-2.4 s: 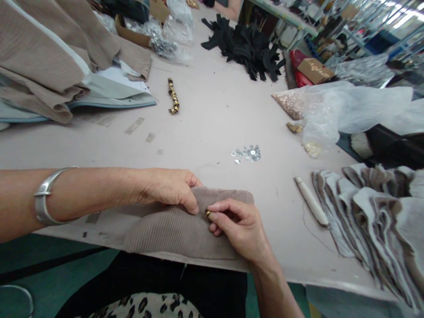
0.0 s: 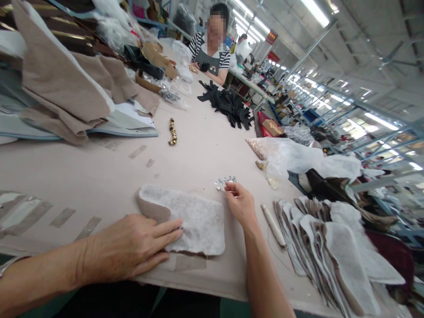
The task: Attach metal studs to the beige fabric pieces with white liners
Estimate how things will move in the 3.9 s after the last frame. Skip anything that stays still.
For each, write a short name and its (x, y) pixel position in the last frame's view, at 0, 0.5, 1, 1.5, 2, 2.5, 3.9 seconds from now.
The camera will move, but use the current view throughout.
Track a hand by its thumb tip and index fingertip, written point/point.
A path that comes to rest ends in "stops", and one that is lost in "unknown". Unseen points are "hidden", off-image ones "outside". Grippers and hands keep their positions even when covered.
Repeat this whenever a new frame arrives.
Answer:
beige ribbed fabric piece with white liner: (185, 221) (182, 218) (179, 216) (177, 214) (185, 220) (188, 225) (175, 215)
white-handled metal tool: (273, 225) (273, 225) (273, 225) (273, 225) (273, 225) (279, 221) (187, 226)
small silver washer: hidden (218, 186) (209, 205) (179, 226) stops
right hand: (228, 191)/(223, 185) (223, 190)/(217, 186) (207, 205)/(209, 200) (182, 229)/(182, 225) (238, 208)/(241, 200) (284, 218)/(284, 214) (184, 198)/(182, 226)

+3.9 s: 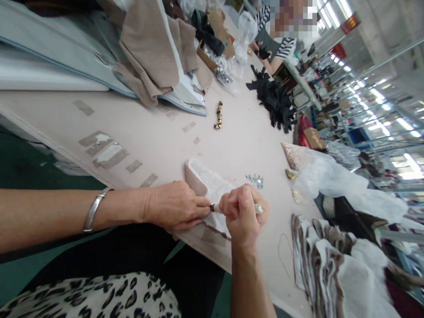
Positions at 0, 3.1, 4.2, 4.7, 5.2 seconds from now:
beige ribbed fabric piece with white liner: (151, 49) (151, 49) (151, 49) (148, 48) (150, 40)
white-handled metal tool: (237, 208) (265, 225) stops
left hand: (199, 220)/(200, 216) (212, 209)/(221, 182) (172, 88)/(180, 91) outside/(157, 10) outside/(161, 11)
right hand: (243, 184)/(229, 207) (197, 210)/(201, 198) unknown

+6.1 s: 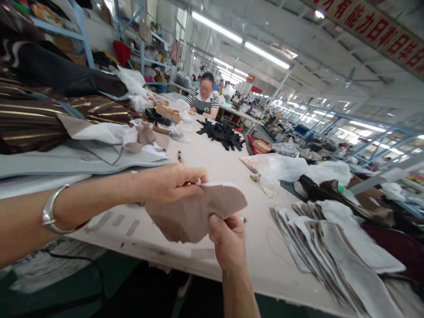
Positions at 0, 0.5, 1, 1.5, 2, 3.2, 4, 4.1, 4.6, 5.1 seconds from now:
beige ribbed fabric piece with white liner: (195, 212) (203, 227) (194, 236) (190, 260) (188, 256) (182, 256) (182, 255) (182, 255) (191, 253) (190, 257)
gold metal stud: hidden hidden hidden hidden hidden (200, 237) (195, 245) (195, 245) (194, 246) hidden
left hand: (199, 194)/(200, 192) (193, 221)/(183, 223) (180, 222)/(174, 228) (186, 243)/(196, 237) (170, 228)/(164, 229) (190, 241)/(188, 243) (188, 244)/(190, 246) (189, 245)/(191, 247) (190, 251)/(188, 251) (189, 250)/(181, 255)
right hand: (211, 216)/(213, 210) (231, 234)/(230, 232) (225, 231)/(227, 230) (195, 246)/(196, 258) (217, 248)/(231, 254) (199, 239)/(198, 235) (197, 246)/(195, 245) (196, 247)/(195, 246) (195, 249)/(194, 246) (199, 255)/(196, 258)

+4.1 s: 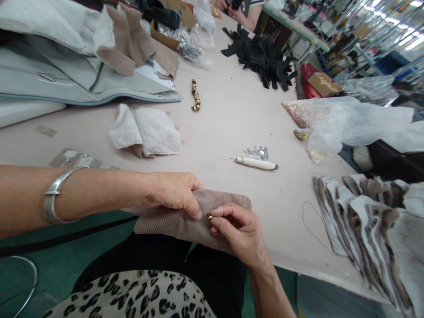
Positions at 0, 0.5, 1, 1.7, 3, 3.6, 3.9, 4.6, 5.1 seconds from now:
beige ribbed fabric piece with white liner: (193, 221) (206, 220) (204, 224) (192, 239) (234, 193) (203, 263) (207, 261) (212, 249) (205, 253)
gold metal stud: (210, 217) (209, 218) hidden hidden hidden (215, 231) (218, 232) (212, 234) (209, 237)
left hand: (201, 220)/(205, 217) (204, 226)/(201, 223) (202, 221)/(191, 224) (169, 231)/(179, 235) (227, 189)/(234, 198) (217, 247)/(222, 228) (221, 244)/(211, 226) (211, 246)/(198, 227) (208, 242)/(194, 229)
right hand: (212, 219)/(210, 218) (210, 220)/(210, 217) (215, 226)/(211, 230) (214, 249)/(206, 253) (257, 198)/(243, 195) (226, 246)/(220, 242) (224, 246)/(230, 254) (226, 247)/(233, 259) (220, 249)/(228, 259)

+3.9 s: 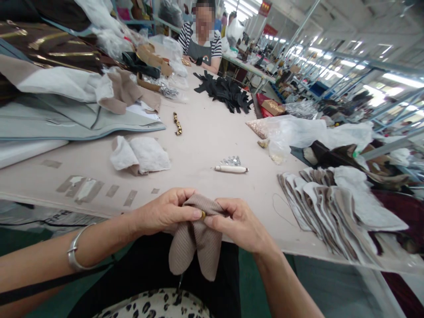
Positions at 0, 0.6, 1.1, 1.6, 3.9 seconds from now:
beige ribbed fabric piece with white liner: (197, 234) (200, 227) (196, 230) (197, 218) hidden
left hand: (205, 217)/(199, 214) (199, 222)/(189, 216) (197, 220)/(186, 218) (184, 218)/(191, 221) unknown
right hand: (208, 221)/(213, 228) (210, 222)/(216, 231) (205, 224)/(212, 232) (210, 226)/(204, 233) (199, 199)/(203, 192)

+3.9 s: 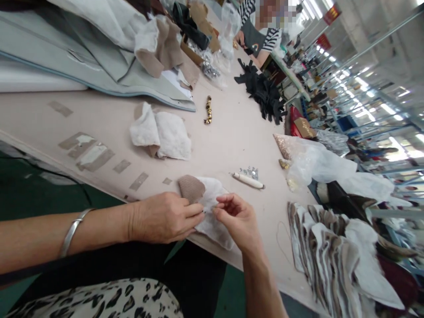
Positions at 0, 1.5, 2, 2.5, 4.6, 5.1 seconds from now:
beige ribbed fabric piece with white liner: hidden (212, 213) (208, 204) (209, 202) hidden outside
white-handled metal tool: (248, 180) (249, 213) (235, 216) (232, 224) (255, 197) (255, 197)
small silver washer: (215, 207) (204, 212) (204, 212) (204, 212) hidden hidden
right hand: (214, 208)/(219, 200) (284, 209)/(277, 212) (267, 202)/(257, 224) (229, 210)/(228, 241) unknown

